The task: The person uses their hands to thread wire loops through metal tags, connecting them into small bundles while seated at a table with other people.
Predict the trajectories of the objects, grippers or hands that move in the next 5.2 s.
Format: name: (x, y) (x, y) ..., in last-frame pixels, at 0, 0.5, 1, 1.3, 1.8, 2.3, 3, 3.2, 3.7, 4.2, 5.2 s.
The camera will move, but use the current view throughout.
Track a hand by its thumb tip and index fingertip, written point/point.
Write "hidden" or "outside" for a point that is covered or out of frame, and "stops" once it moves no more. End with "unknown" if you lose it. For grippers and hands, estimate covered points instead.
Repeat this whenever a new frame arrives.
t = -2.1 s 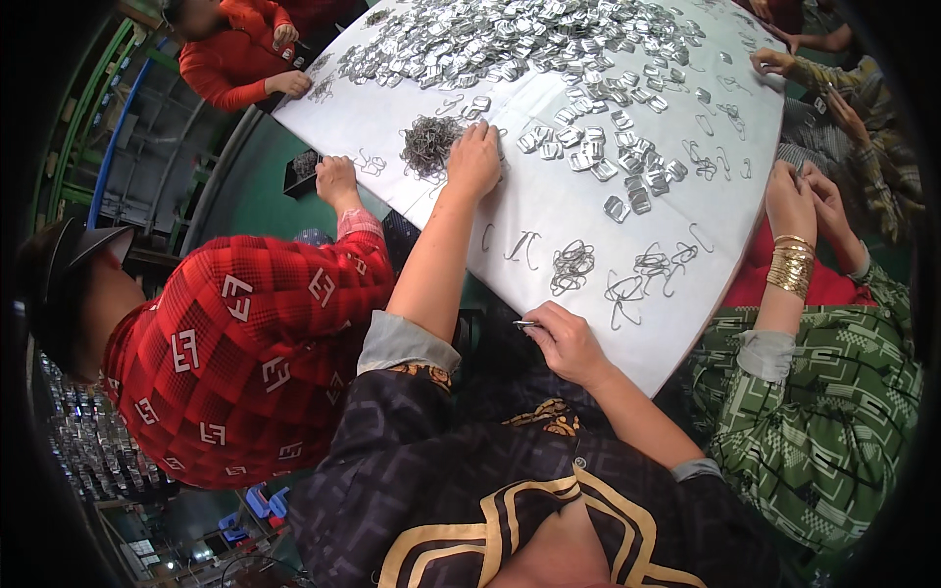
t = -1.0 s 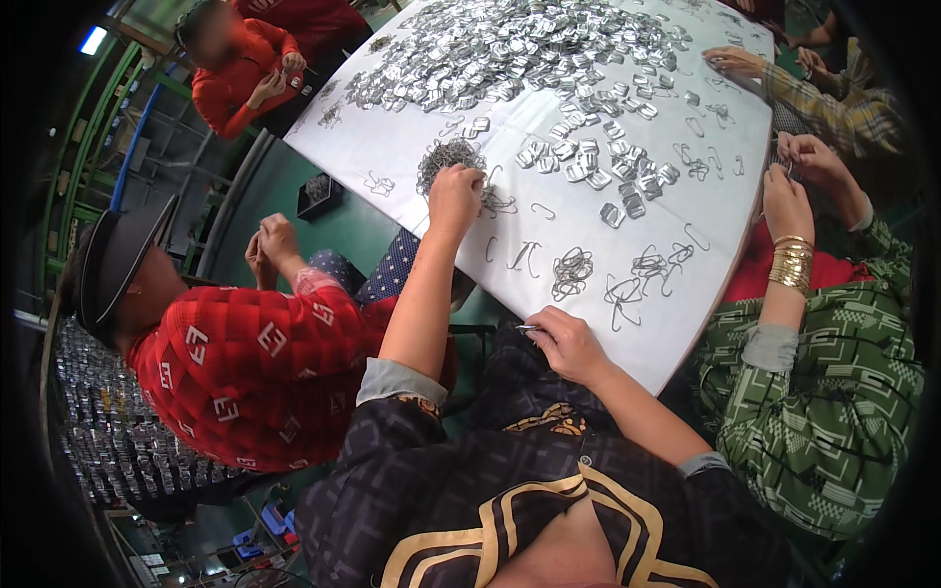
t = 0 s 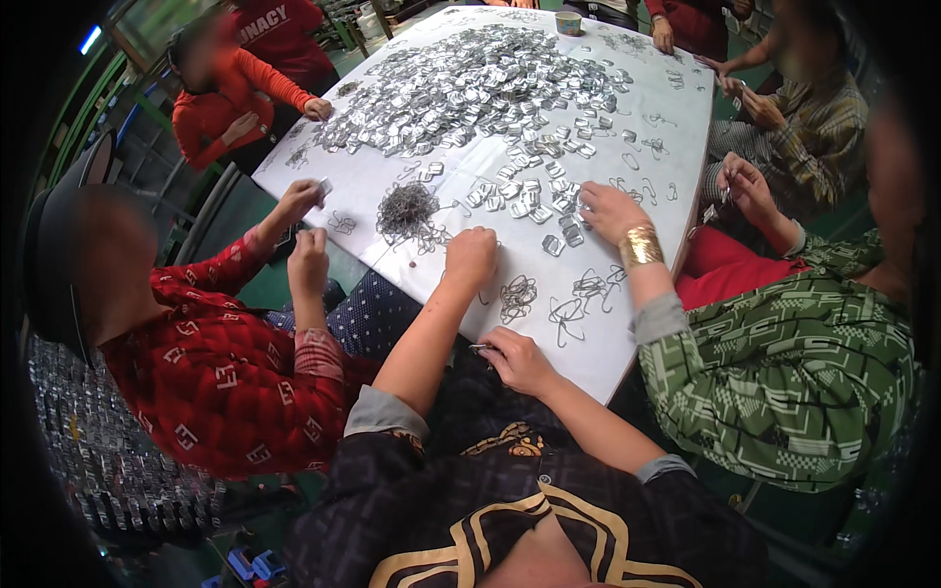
chain of metal tags and wire loops: (479, 347) (490, 360) (487, 365) (490, 362) (478, 364) (475, 365) (493, 368) (491, 365) (486, 379) (485, 375) (490, 370)
slotted silver metal tag: (553, 245) (553, 245) (553, 245) (553, 245) (553, 245) (558, 240) (494, 340) (487, 352) (491, 364) hidden hidden
thin wire loop: (497, 244) (469, 333) (482, 341) (483, 340) hidden hidden hidden hidden hidden hidden hidden
left hand: (487, 250)/(485, 247) (465, 334)/(462, 338) (477, 349)/(470, 347) (477, 347)/(473, 344) (465, 350)/(461, 346) (463, 358)/(461, 354) (486, 366)/(479, 362) (483, 365)/(476, 361) (481, 375)/(477, 369) (445, 247)/(447, 245) (449, 255)/(450, 255)
right hand: (484, 353)/(483, 344) (493, 353)/(491, 342) (493, 353)/(494, 343) (493, 357)/(494, 347) (499, 337)/(499, 327) (560, 244)/(564, 232) (504, 334)/(505, 338) (494, 347)/(497, 348) (498, 363)/(498, 357) stops

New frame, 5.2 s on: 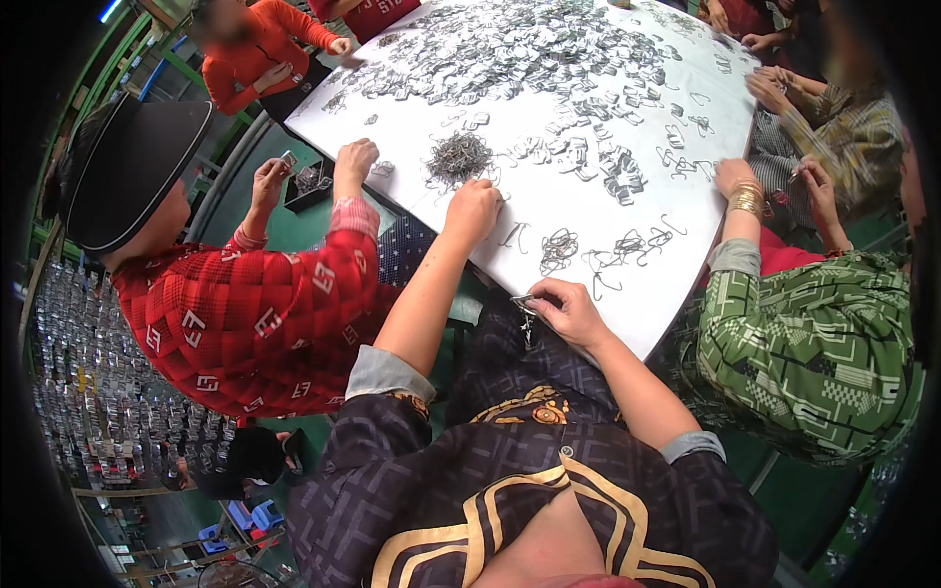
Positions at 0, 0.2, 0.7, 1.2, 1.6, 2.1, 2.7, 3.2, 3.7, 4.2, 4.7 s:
slotted silver metal tag: (625, 196) (625, 196) (625, 196) (625, 196) (625, 196) (625, 196) (634, 181) (551, 242) (539, 274) (524, 286) (530, 285)
thin wire loop: hidden hidden (474, 184) (501, 248) (509, 278) hidden hidden hidden hidden hidden hidden
left hand: (494, 201)/(495, 202) (496, 199)/(495, 199) (477, 188)/(475, 189) (500, 260)/(500, 260) (511, 286)/(512, 286) (499, 288)/(499, 286) (501, 287)/(500, 286) (505, 294)/(503, 291) (505, 301)/(505, 299) (512, 304)/(508, 299) (511, 306)/(509, 300)
right hand: (532, 304)/(531, 298) (531, 306)/(531, 299) (533, 304)/(532, 295) (535, 300)/(535, 296) (535, 299)/(535, 295) (576, 244)/(576, 236) (627, 190)/(635, 189) (546, 245)/(547, 240) (529, 283)/(530, 280) (520, 294)/(525, 288) (524, 295)/(527, 290)

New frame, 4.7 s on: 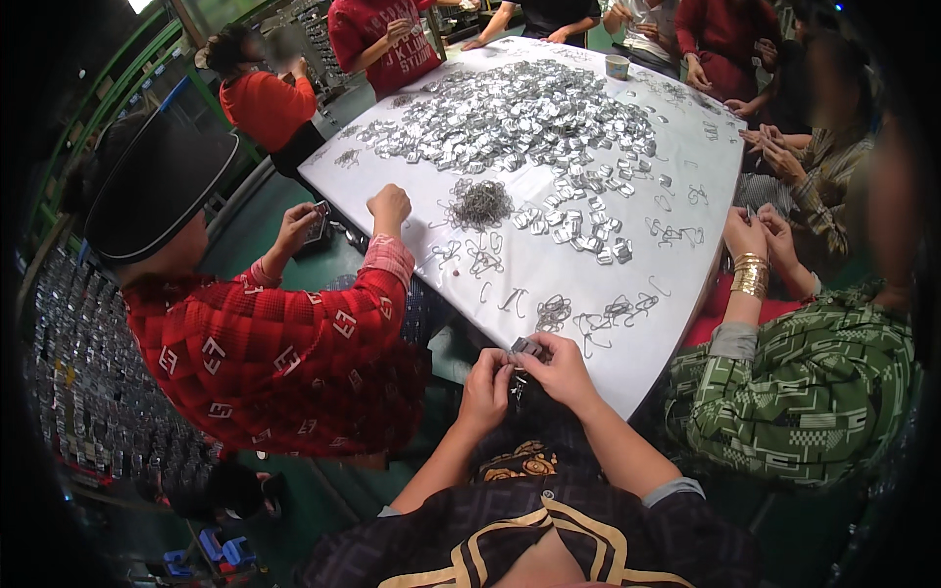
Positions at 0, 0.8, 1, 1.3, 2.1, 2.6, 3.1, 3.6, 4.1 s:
chain of metal tags and wire loops: (518, 382) (518, 385) (520, 385) (517, 377) (512, 356) (516, 359) (514, 366) stops
thin wire loop: hidden hidden hidden hidden hidden (481, 254) (505, 343) stops
left hand: (506, 366)/(505, 361) (513, 370)/(511, 366) (515, 374)/(512, 369) (509, 374)/(507, 370) (491, 257)/(489, 256) (488, 271)/(484, 269) (503, 353)/(501, 351) stops

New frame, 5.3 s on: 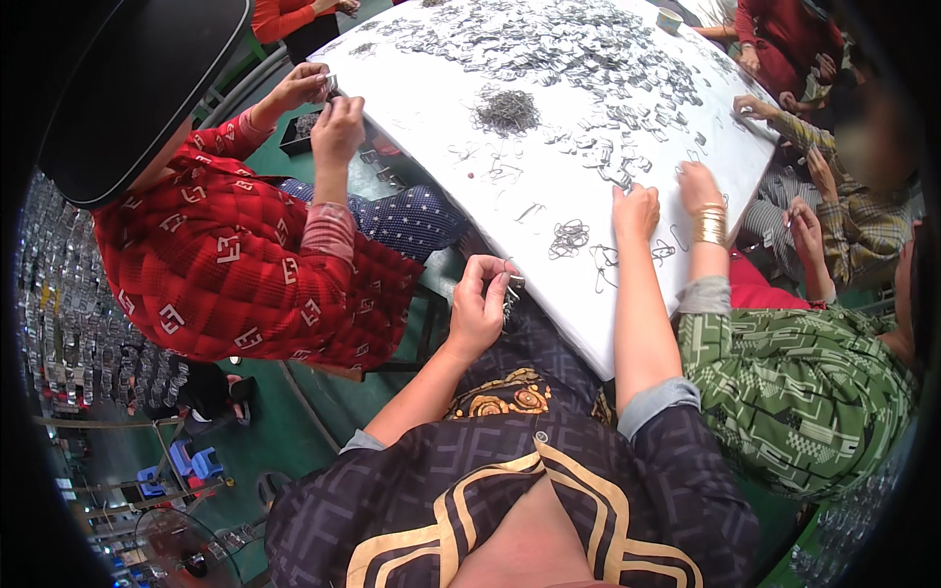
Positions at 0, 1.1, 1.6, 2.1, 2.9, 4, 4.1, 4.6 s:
chain of metal tags and wire loops: (512, 294) (529, 280) (528, 280) (526, 282) (498, 263) (507, 237) (506, 233) (519, 269)
slotted silver metal tag: (625, 184) (532, 249) (540, 255) (536, 264) hidden hidden hidden hidden
thin wire loop: hidden hidden hidden (481, 161) (504, 218) (507, 210) (507, 215) (504, 232)
left hand: (503, 272)/(503, 270) (523, 271)/(522, 269) (480, 173)/(480, 174) (484, 171)/(480, 172) (499, 231)/(498, 227) (497, 229)/(496, 223) (493, 221)/(491, 214) (501, 248)/(501, 240)
right hand: (615, 191)/(633, 189) (548, 257)/(546, 245) (549, 264)/(547, 252) (544, 267)/(542, 255) (516, 248)/(516, 234) (555, 255)/(557, 244) (557, 256)/(560, 245) (612, 200)/(621, 192)

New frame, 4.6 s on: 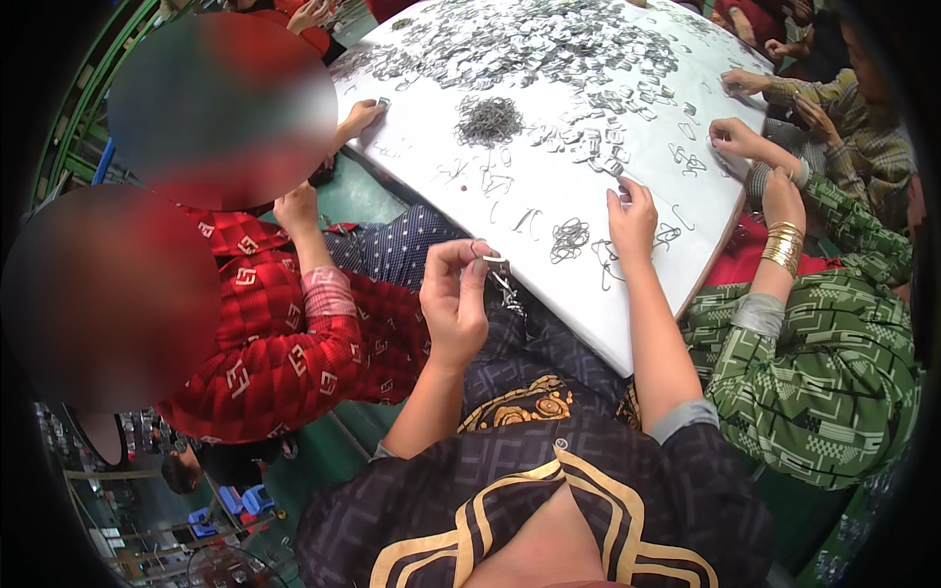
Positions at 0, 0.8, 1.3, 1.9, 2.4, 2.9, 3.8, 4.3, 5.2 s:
chain of metal tags and wire loops: (503, 279) (511, 299) (514, 297) (523, 290) (517, 307) (532, 326) (510, 356) (519, 366) (502, 362)
slotted silver metal tag: (615, 168) (549, 224) (514, 267) (519, 266) (521, 285) (536, 315) hidden hidden hidden
thin wire loop: (481, 244) (505, 267) hidden hidden hidden hidden hidden hidden hidden
left hand: (481, 261)/(479, 253) (501, 285)/(500, 278) (505, 285)/(501, 282) (516, 291)/(512, 287) (506, 292)/(503, 282) (497, 226)/(491, 223) (485, 211)/(481, 208) (594, 239)/(590, 236) (483, 205)/(484, 200)
right hand: (609, 192)/(618, 182) (551, 224)/(555, 208) (521, 265)/(523, 246) (529, 266)/(538, 254) (533, 286)/(540, 275) (544, 320)/(549, 310) (523, 364)/(521, 352) (528, 371)/(529, 361) (515, 367)/(517, 358)

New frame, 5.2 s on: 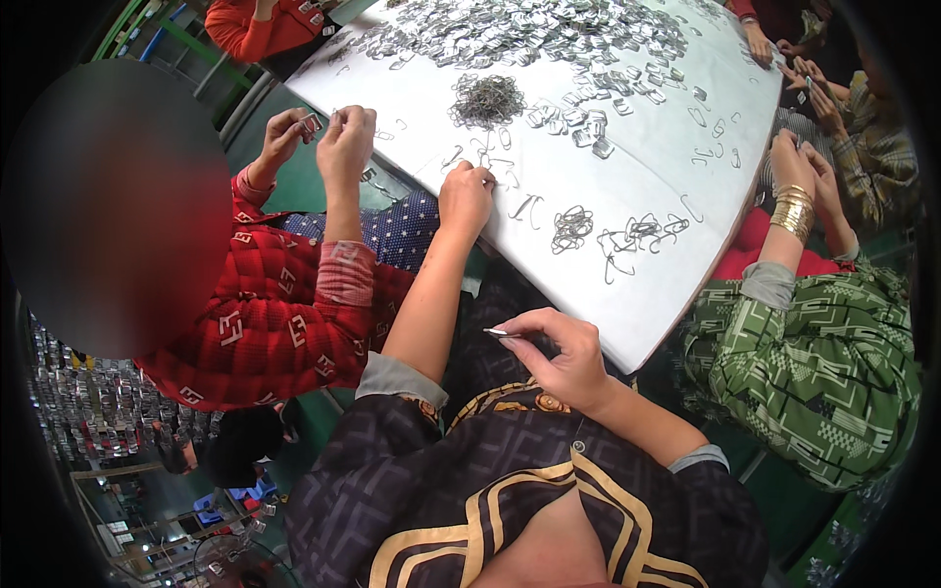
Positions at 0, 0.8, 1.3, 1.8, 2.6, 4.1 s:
chain of metal tags and wire loops: (496, 332) (498, 321) (505, 331) (514, 314) (510, 316) (267, 424)
thin wire loop: hidden hidden hidden (486, 285) (495, 284) (149, 435)
left hand: (488, 181)/(490, 177) (489, 173)/(490, 175) (500, 168)/(497, 166) (493, 297)/(490, 296) (493, 301)/(487, 293) (164, 439)/(156, 433)
right hand: (509, 339)/(511, 328) (512, 328)/(513, 317) (517, 331)/(518, 320) (534, 303)/(539, 290) (519, 305)/(520, 293) (528, 280)/(525, 252)

